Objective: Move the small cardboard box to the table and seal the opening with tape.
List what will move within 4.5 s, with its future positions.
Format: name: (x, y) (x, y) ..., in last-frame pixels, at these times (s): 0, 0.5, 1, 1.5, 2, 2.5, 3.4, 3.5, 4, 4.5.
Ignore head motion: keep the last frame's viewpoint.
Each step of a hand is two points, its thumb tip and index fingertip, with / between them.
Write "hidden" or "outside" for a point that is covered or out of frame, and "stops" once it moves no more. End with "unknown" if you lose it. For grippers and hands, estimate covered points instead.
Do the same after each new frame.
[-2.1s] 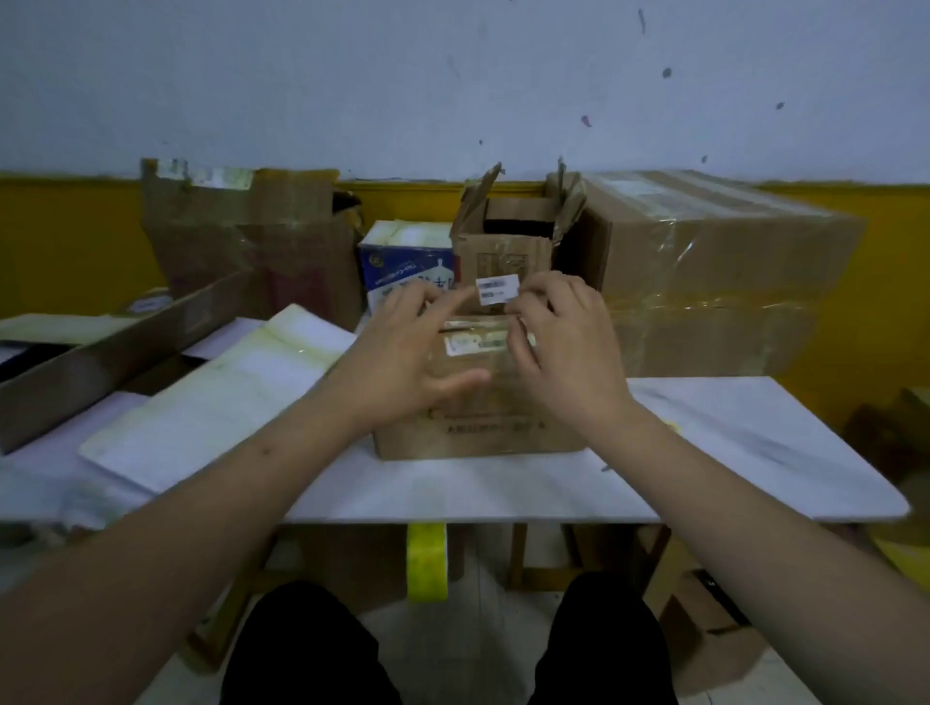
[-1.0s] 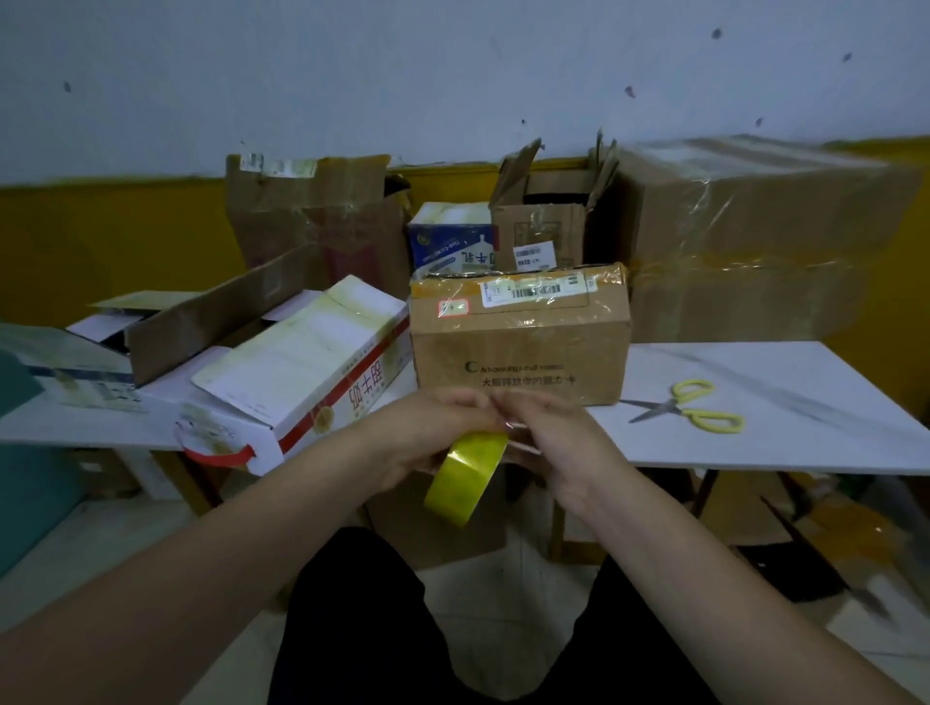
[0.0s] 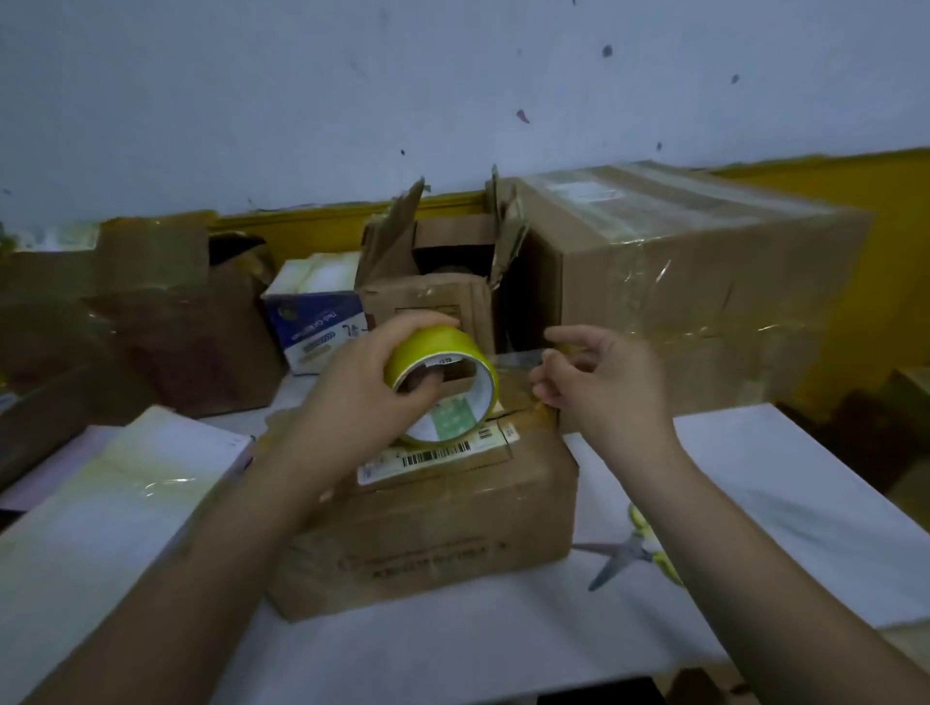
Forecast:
small brown cardboard box with shipping labels: (424, 501) (424, 501) (424, 501) (419, 500) (448, 469) (458, 481) (465, 490) (449, 508) stops
roll of yellowish clear tape: (442, 385) (442, 383) (425, 387) (339, 415) (197, 502) (259, 527) (253, 519) stops
yellow-handled scissors: (635, 548) (635, 548) (635, 548) (635, 548) (635, 548) (635, 548) (635, 548) (635, 548) (684, 551) (627, 442)
left hand: (445, 375)/(459, 324) (402, 375)/(432, 328) (385, 366)/(409, 337) (327, 366)/(386, 318) (216, 450)/(297, 374) (292, 472)/(322, 385) (327, 448)/(320, 407) (312, 411)/(308, 361) (418, 360)/(447, 344) (311, 450)/(323, 447)
right hand: (547, 350)/(544, 330) (596, 379)/(578, 368) (555, 443)/(549, 402) (490, 369)/(502, 377) (516, 361)/(526, 376) (429, 390)/(464, 391) (315, 444)/(353, 395) (378, 411)/(386, 380) (717, 560)/(694, 522) (612, 458)/(644, 461)

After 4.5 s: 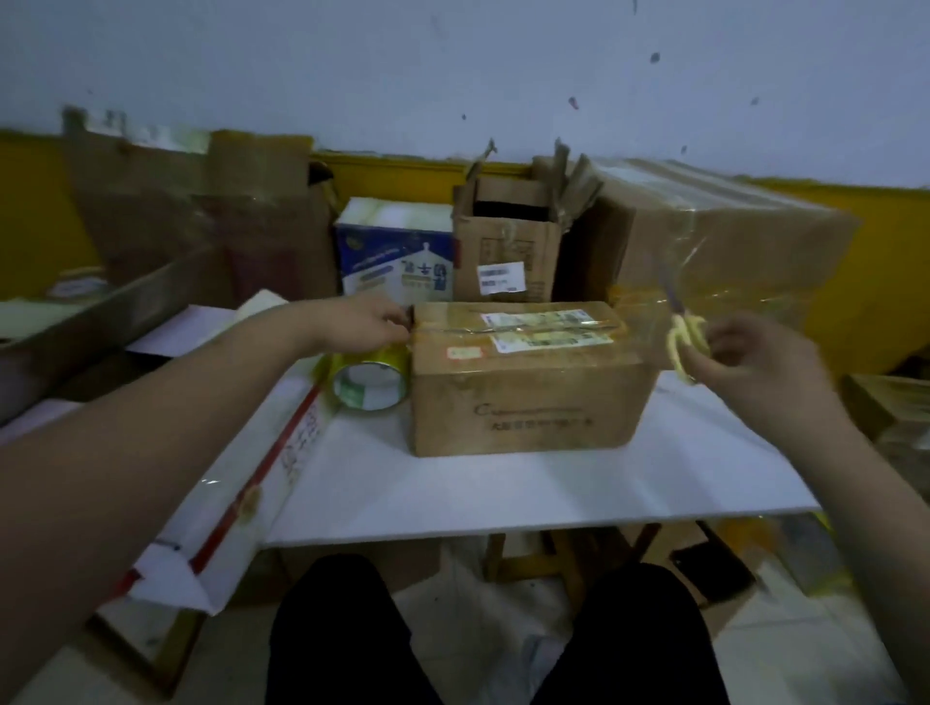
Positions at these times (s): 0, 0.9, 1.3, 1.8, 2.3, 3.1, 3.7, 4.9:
small brown cardboard box with shipping labels: (529, 378) (536, 405) (542, 385) stops
roll of yellowish clear tape: (369, 376) (378, 430) (383, 439) (380, 433) (353, 432) (571, 321) (672, 407) (578, 571)
yellow-handled scissors: (682, 329) (440, 284) (427, 438) (422, 436) (419, 469) (739, 438) (755, 443) (755, 443)
left hand: (411, 336)/(414, 339) (418, 393)/(430, 398) (414, 396)/(432, 404) (417, 387)/(427, 397) (396, 389)/(398, 404) (572, 285)/(574, 264) (692, 400)/(684, 353) (578, 503)/(512, 458)
right hand: (664, 345)/(685, 351) (450, 260)/(448, 347) (421, 408)/(451, 500) (428, 428)/(451, 487) (436, 460)/(443, 470) (739, 447)/(728, 439) (671, 341)/(687, 356) (553, 481)/(569, 477)

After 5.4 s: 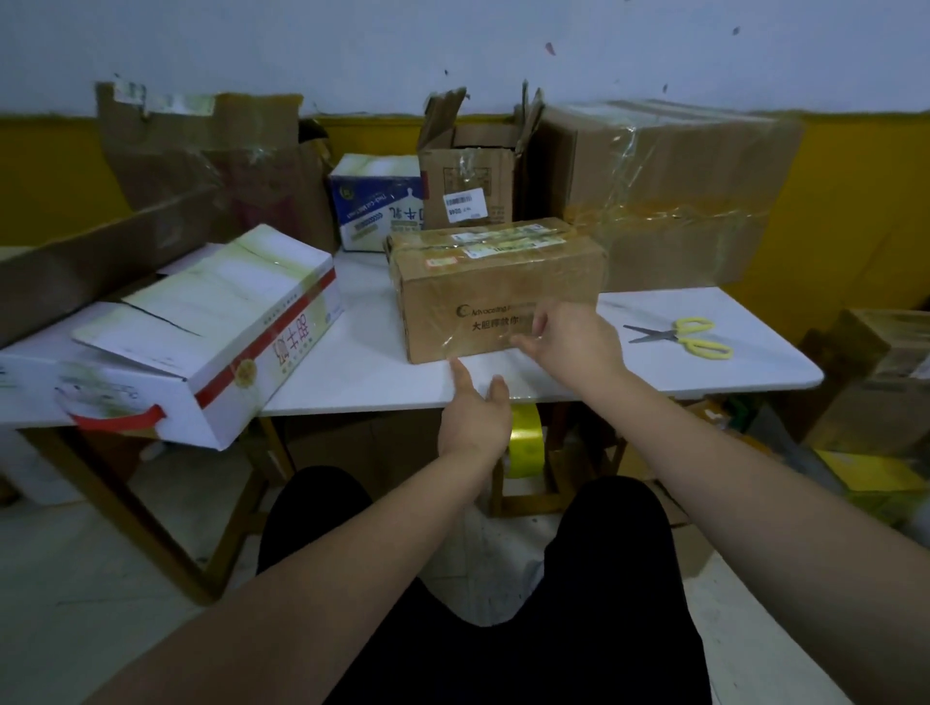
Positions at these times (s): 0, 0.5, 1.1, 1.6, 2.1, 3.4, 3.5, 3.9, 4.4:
small brown cardboard box with shipping labels: (497, 288) (497, 288) (484, 282) (450, 261) (433, 264) (448, 287) stops
roll of yellowish clear tape: (525, 439) (525, 439) (525, 439) (525, 439) (525, 439) (520, 446) (524, 450) (529, 439) (533, 361)
left hand: (495, 368)/(451, 354) (385, 217)/(384, 245) (407, 232)/(424, 266) (408, 291)/(395, 261) (421, 286)/(317, 241) (474, 382)/(483, 406) (487, 388)/(493, 417) (524, 389)/(522, 404) (528, 298)/(524, 293)
right hand: (512, 332)/(539, 333) (484, 207)/(483, 212) (538, 227)/(559, 255) (513, 283)/(526, 248) (503, 282)/(524, 239) (518, 391)/(513, 429) (522, 389)/(523, 421) (539, 381)/(545, 423) (552, 316)/(540, 328)

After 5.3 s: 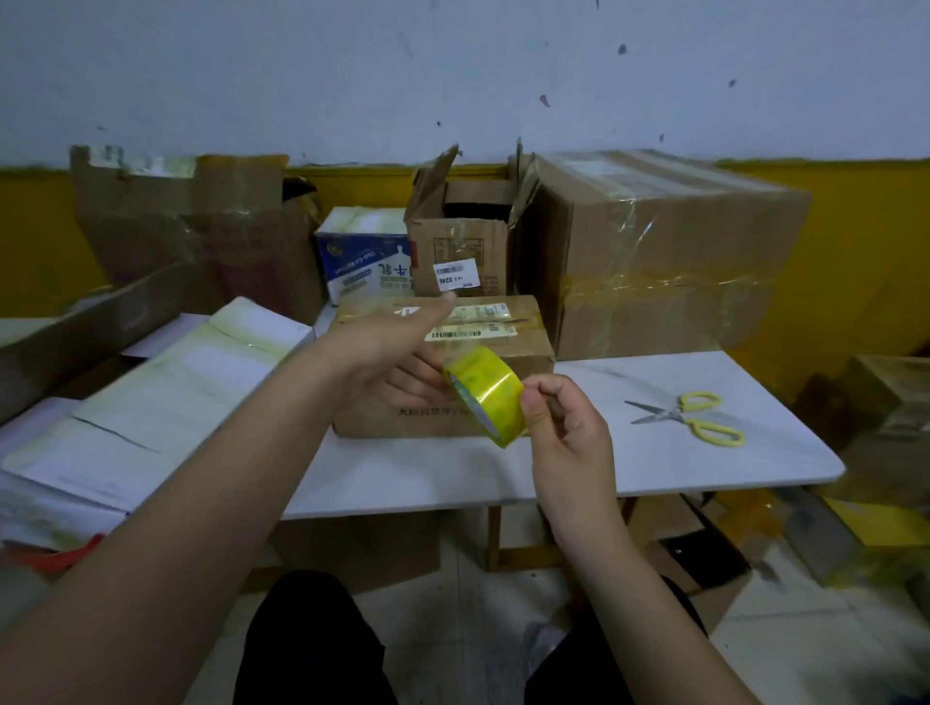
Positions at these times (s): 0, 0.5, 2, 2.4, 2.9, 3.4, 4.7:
roll of yellowish clear tape: (488, 394) (509, 384) (513, 401) (511, 426) (514, 424) (514, 424) (495, 440)
left hand: (460, 307)/(449, 376) (497, 328)/(492, 338) (509, 345)/(523, 320) (510, 363)/(524, 316) (413, 365)/(359, 323) (438, 282)/(362, 264) (493, 383)/(507, 414)
right hand: (525, 387)/(515, 389) (538, 377)/(525, 383) (512, 400)/(488, 428) (517, 360)/(531, 417) (496, 364)/(510, 313) (538, 305)/(552, 311) (485, 299)/(517, 316)

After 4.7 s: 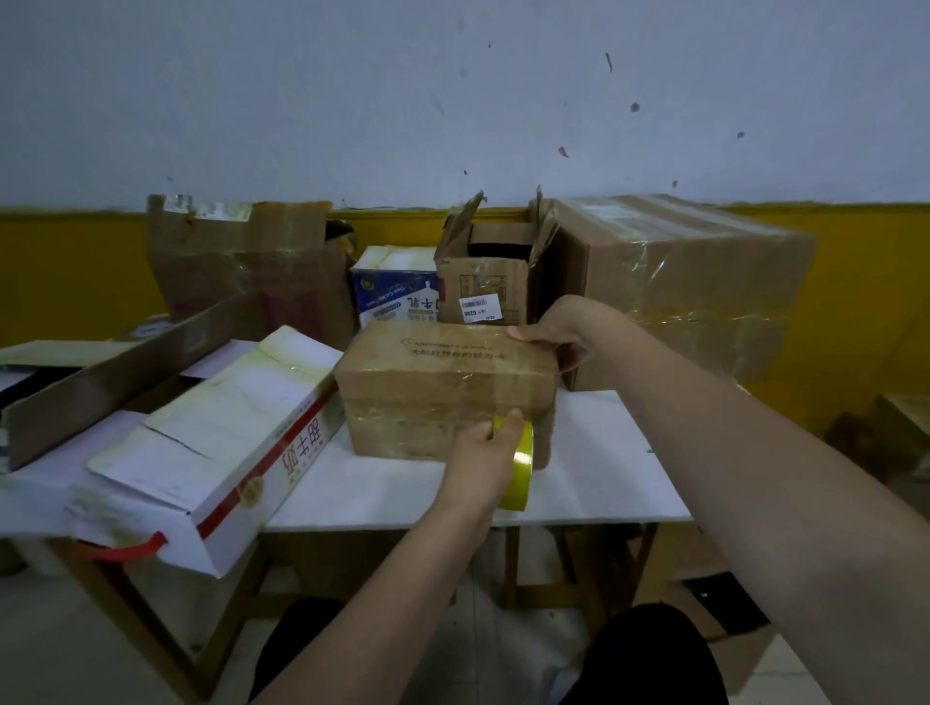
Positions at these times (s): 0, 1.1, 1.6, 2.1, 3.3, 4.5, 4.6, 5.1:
small brown cardboard box with shipping labels: (448, 392) (471, 388) (470, 401) (472, 398) (474, 390) (448, 378) (450, 377) (462, 376)
roll of yellowish clear tape: (514, 462) (559, 350) (555, 332) (533, 459) (537, 317) (513, 448) (566, 324) (566, 324)
left hand: (513, 406)/(526, 436) (438, 315)/(376, 311) (562, 297)/(571, 339) (547, 406)/(554, 451) (430, 325)/(393, 298) (498, 388)/(499, 409) (441, 358)/(413, 354) (419, 320)/(360, 324)
right hand: (506, 330)/(536, 345) (565, 332)/(559, 334) (556, 347)/(559, 358) (536, 339)/(541, 355) (553, 323)/(552, 329) (530, 321)/(526, 331) (534, 312)/(533, 317) (536, 342)/(542, 334)

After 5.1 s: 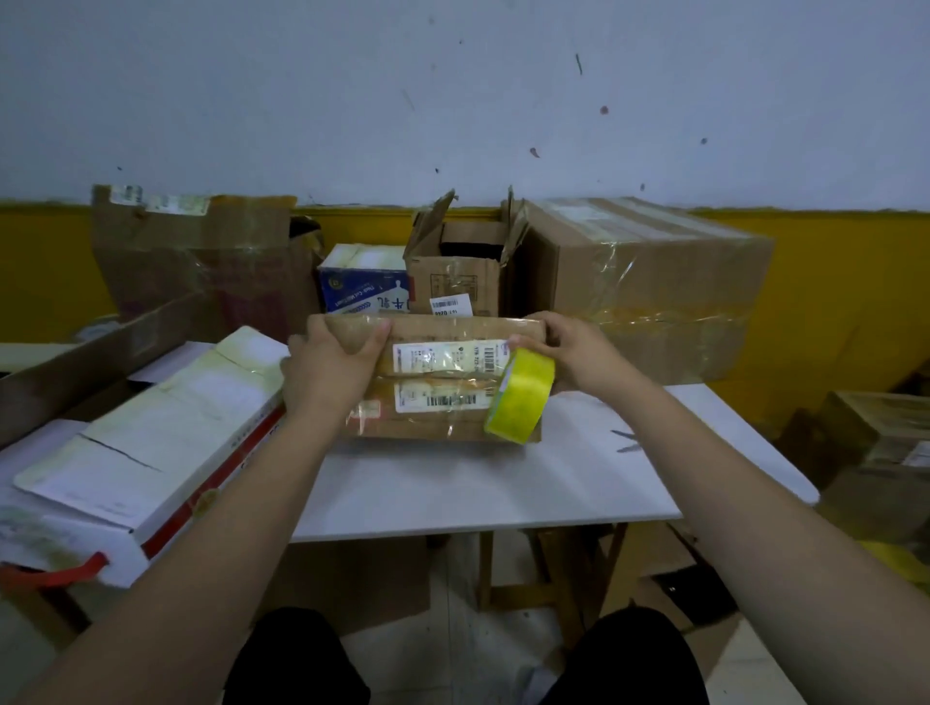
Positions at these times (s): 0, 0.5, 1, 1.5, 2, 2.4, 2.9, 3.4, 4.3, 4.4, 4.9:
small brown cardboard box with shipping labels: (433, 378) (459, 381) (456, 410) (456, 405) (459, 408) (454, 398) stops
roll of yellowish clear tape: (520, 395) (520, 395) (520, 395) (558, 362) (547, 459) (540, 450) (532, 449) (535, 452) (540, 467) stops
yellow-handled scissors: (628, 440) (628, 440) (628, 440) (628, 440) (628, 440) (628, 440) (682, 451) (567, 324) (650, 425) (649, 436) (612, 421)
left hand: (388, 320)/(326, 325) (450, 325)/(428, 301) (505, 352)/(502, 339) (499, 346)/(506, 339) (555, 360)/(533, 338) (548, 396)/(559, 356) (499, 345)/(510, 343) (553, 405)/(551, 430) (547, 417)/(534, 413) (544, 426)/(533, 416) (544, 426)/(532, 417)
right hand: (507, 344)/(514, 335) (538, 330)/(543, 349) (578, 289)/(577, 314) (551, 325)/(536, 364) (547, 420)/(526, 459) (564, 409)/(529, 445) (689, 459)/(691, 443) (538, 331)/(542, 347) (636, 421)/(637, 449) (632, 434)/(638, 462) (599, 420)/(601, 449)

